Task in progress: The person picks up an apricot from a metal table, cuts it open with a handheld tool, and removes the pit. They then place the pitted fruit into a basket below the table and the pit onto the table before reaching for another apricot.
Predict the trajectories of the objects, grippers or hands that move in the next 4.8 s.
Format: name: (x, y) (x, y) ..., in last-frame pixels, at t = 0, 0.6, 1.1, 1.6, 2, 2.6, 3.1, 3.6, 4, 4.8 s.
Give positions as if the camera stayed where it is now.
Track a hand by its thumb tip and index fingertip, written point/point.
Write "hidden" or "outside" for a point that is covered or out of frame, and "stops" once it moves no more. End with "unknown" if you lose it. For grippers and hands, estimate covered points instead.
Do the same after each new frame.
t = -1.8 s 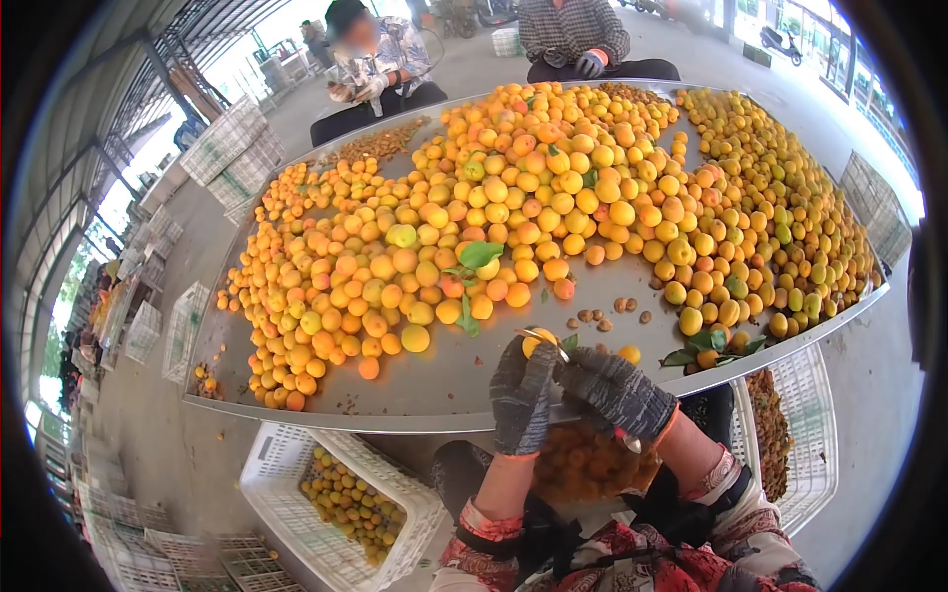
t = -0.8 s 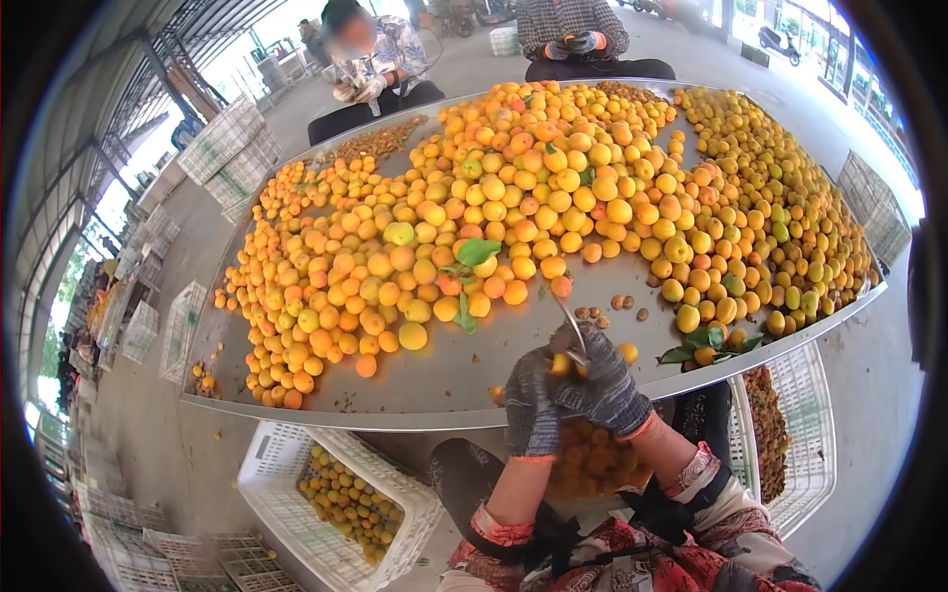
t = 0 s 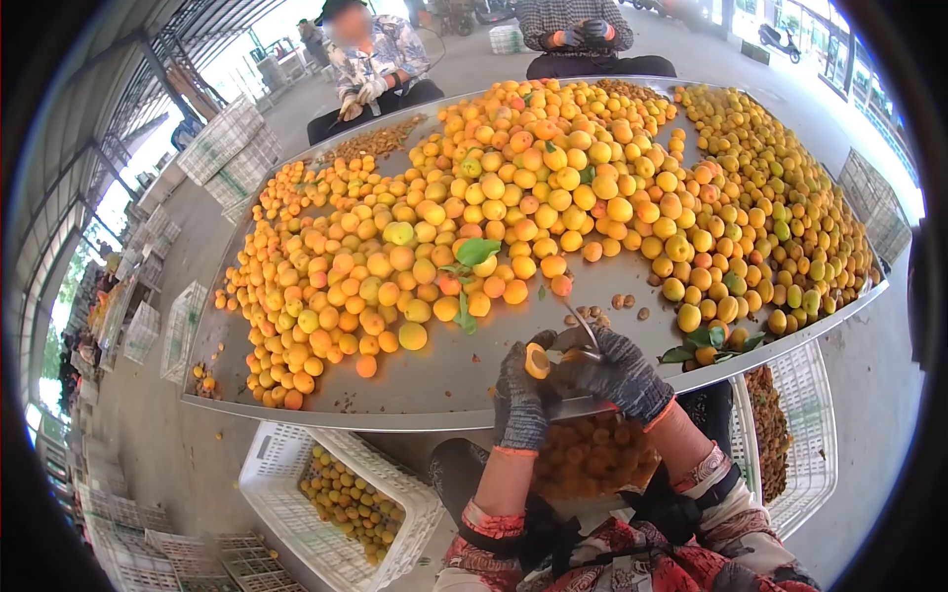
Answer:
red-handled curved pitting knife: (595, 360) (589, 358) (617, 350) (604, 368) (603, 369) (605, 367) (631, 344) (605, 291) (564, 272) hidden
yellow-orange apricot: (538, 361) (549, 371) (586, 399) (570, 365) (567, 369) (564, 372) (581, 426) hidden hidden hidden
left hand: (515, 345)/(543, 334) (534, 356)/(548, 355) (566, 416)/(571, 390) (581, 384)/(564, 351) (578, 384)/(559, 348) (572, 386)/(556, 360) (580, 433)/(581, 398) (560, 381)/(551, 356) (560, 382)/(558, 363) (597, 401)/(593, 377)
right hand: (569, 366)/(566, 337) (568, 365)/(559, 346) (591, 346)/(585, 339) (586, 359)/(575, 347) (579, 372)/(573, 357) (581, 369)/(573, 362) (605, 337)/(603, 335) (579, 298)/(582, 287) (553, 277)/(549, 255) (617, 433)/(631, 369)

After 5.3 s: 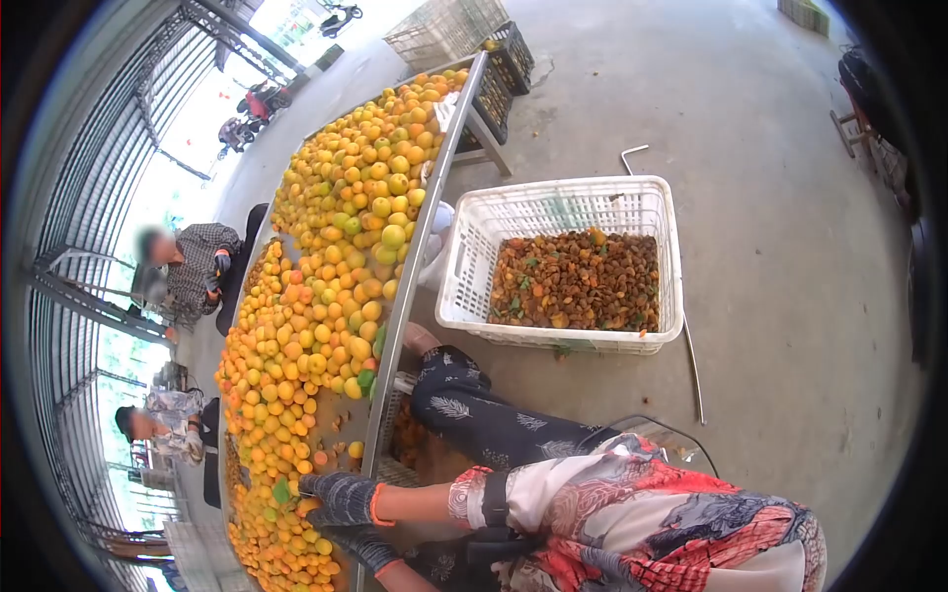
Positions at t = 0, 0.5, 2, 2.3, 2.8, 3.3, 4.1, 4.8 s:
red-handled curved pitting knife: hidden (369, 412) hidden hidden hidden hidden (715, 334) (729, 212)
large orange apricot: (308, 508) (325, 498) (343, 492) stops
long hooked metal rod: (686, 318) (686, 318) (686, 318) (686, 318) (686, 318) (686, 343) (671, 255) (672, 183)
left hand: (320, 509)/(324, 486) (312, 503)/(325, 481) (344, 489)/(334, 495) stops
right hand: (316, 519)/(305, 489) (350, 440)/(329, 435) (695, 398)/(697, 393) (692, 391)/(695, 390) (684, 385)/(686, 384) (689, 378)/(691, 377) (699, 316)/(700, 315) (713, 179)/(711, 182)

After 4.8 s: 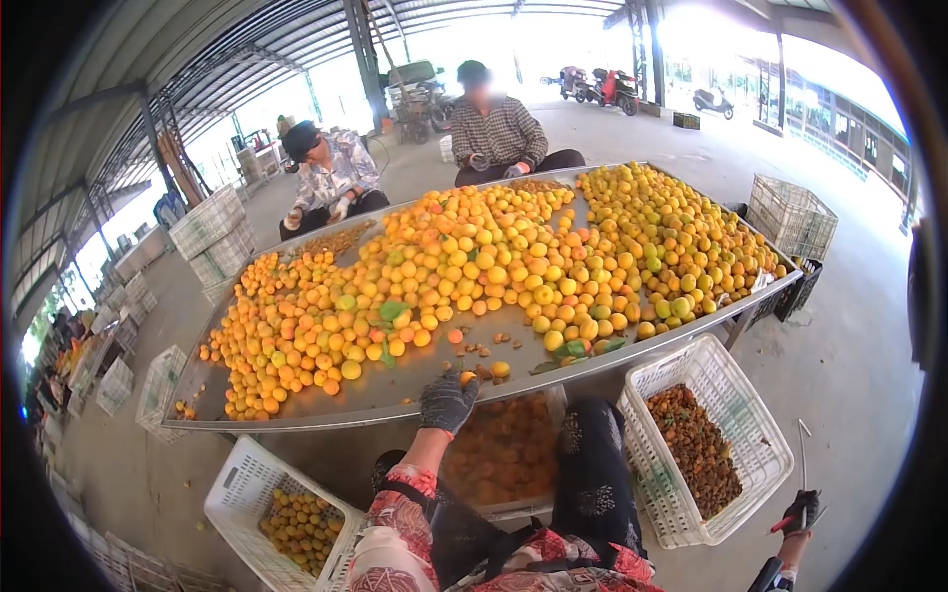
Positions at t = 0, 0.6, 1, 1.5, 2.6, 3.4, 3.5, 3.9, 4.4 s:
red-handled curved pitting knife: (795, 518) (806, 440) (791, 416) (664, 336) (632, 328) (630, 354) (639, 345) (587, 297) (514, 331)
large orange apricot: (468, 379) (466, 379) (461, 376) (461, 376) (461, 377) (439, 365) (437, 364) (471, 368) (482, 373)
long hooked metal rod: (803, 466) (822, 408) (827, 311) (653, 229) (557, 204) stops
left hand: (476, 384)/(454, 370) (474, 384)/(452, 368) (473, 380)/(450, 367) (471, 380)/(447, 368) (470, 380)/(448, 366) (422, 370)/(438, 351) (416, 367)/(439, 350) (456, 365)/(471, 357) (473, 370)/(486, 367)
right hand: (811, 492)/(809, 492) (831, 408)/(818, 397) (817, 366)/(819, 341) (660, 294)/(664, 266) (620, 290)/(626, 287) (622, 343)/(637, 325) (632, 330)/(642, 317) (601, 262)/(590, 262) (508, 326)/(515, 316)

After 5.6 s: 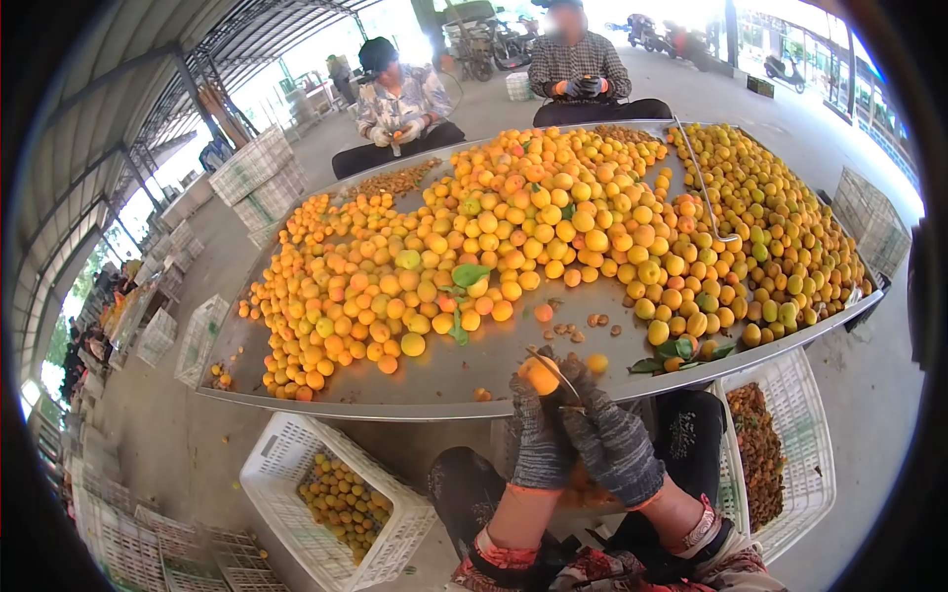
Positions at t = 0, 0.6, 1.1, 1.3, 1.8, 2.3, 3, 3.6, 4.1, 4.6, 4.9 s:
red-handled curved pitting knife: (578, 403) (595, 406) (587, 398) (590, 396) (589, 391) (594, 388) (590, 390) (588, 389) (592, 392) (584, 372) (581, 386)
large orange apricot: (539, 376) (561, 390) (554, 373) (551, 380) (553, 371) (556, 369) (562, 372) (554, 375) (559, 374) (554, 362) (554, 374)
left hand: (514, 380)/(551, 355) (557, 402)/(552, 369) (548, 391)/(545, 370) (550, 385)/(550, 366) (555, 381)/(558, 363) (553, 375)/(556, 356) (550, 376)/(557, 360) (546, 383)/(544, 360) (545, 381)/(548, 361) (567, 367)/(562, 355) (563, 377)/(562, 362)
right hand: (573, 428)/(575, 393) (596, 433)/(586, 400) (583, 429)/(579, 388) (594, 434)/(579, 402) (588, 431)/(578, 395) (594, 422)/(589, 375) (589, 420)/(581, 390) (598, 426)/(582, 393) (591, 427)/(579, 401) (599, 408)/(577, 380) (603, 431)/(582, 407)

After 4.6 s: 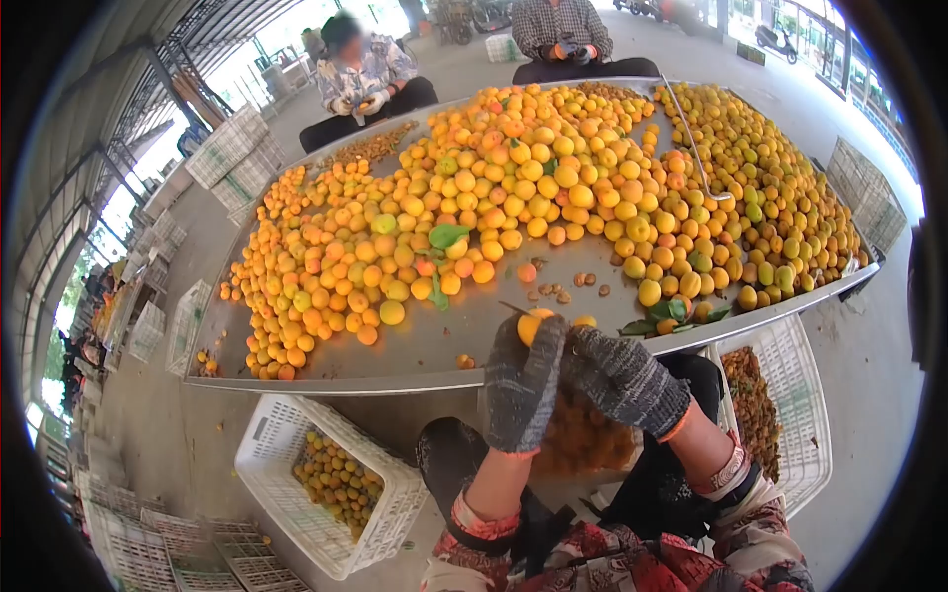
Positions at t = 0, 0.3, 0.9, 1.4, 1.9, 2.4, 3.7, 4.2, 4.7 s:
red-handled curved pitting knife: (570, 337) (568, 351) (568, 369) (582, 355) (597, 358) (592, 368) (627, 322) (601, 306) (591, 251)
large orange apricot: (536, 327) (537, 340) (542, 350) (568, 365) (562, 388) (558, 367) (567, 381) (551, 357) (522, 323)
left hand: (551, 332)/(545, 319) (547, 343)/(545, 326) (549, 359)/(541, 340) (545, 371)/(546, 356) (553, 406)/(557, 394) (561, 386)/(542, 354) (559, 382)/(555, 364) (541, 349)/(530, 333) (501, 305)/(521, 305)
right hand: (588, 377)/(563, 346) (594, 400)/(570, 375) (580, 406)/(558, 378) (571, 388)/(571, 342) (578, 382)/(571, 360) (580, 369)/(572, 356) (615, 304)/(610, 287) (604, 276)/(601, 274) (581, 238)/(577, 235)

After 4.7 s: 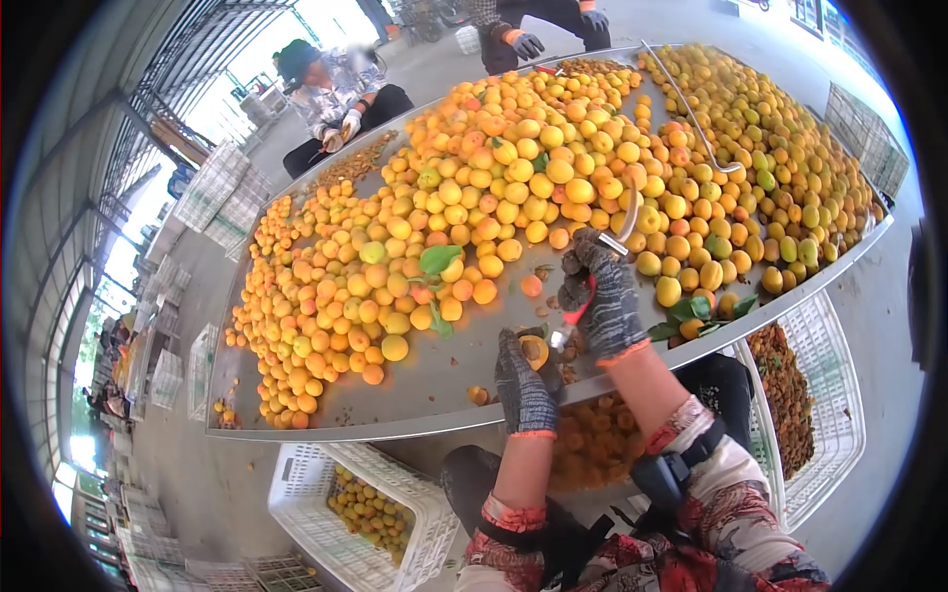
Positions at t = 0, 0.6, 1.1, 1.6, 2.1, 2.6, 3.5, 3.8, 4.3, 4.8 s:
red-handled curved pitting knife: (598, 266) (557, 355) (568, 297) (497, 288) (512, 313) (554, 353) (531, 415) stops
large orange apricot: (532, 351) (536, 363) (541, 375) hidden hidden hidden hidden hidden hidden hidden
red-blushed orange apricot: hidden hidden hidden hidden (488, 326) (492, 388) (492, 394) (489, 395) (494, 394) (499, 393)
left hand: (505, 336)/(528, 330) (517, 343)/(528, 334) (518, 370)/(518, 355) (539, 396)/(540, 376) (479, 374)/(495, 359) (475, 392)/(496, 373) (485, 411)/(495, 372) (486, 409)/(490, 374) (491, 410)/(489, 376) (503, 408)/(488, 376)
right hand: (585, 253)/(581, 248) (543, 368)/(533, 335) (543, 308)/(551, 297) (488, 304)/(486, 273) (496, 347)/(498, 310) (556, 384)/(548, 340) (532, 442)/(528, 408) (531, 443)/(527, 404) (534, 448)/(529, 414) (537, 443)/(530, 401)

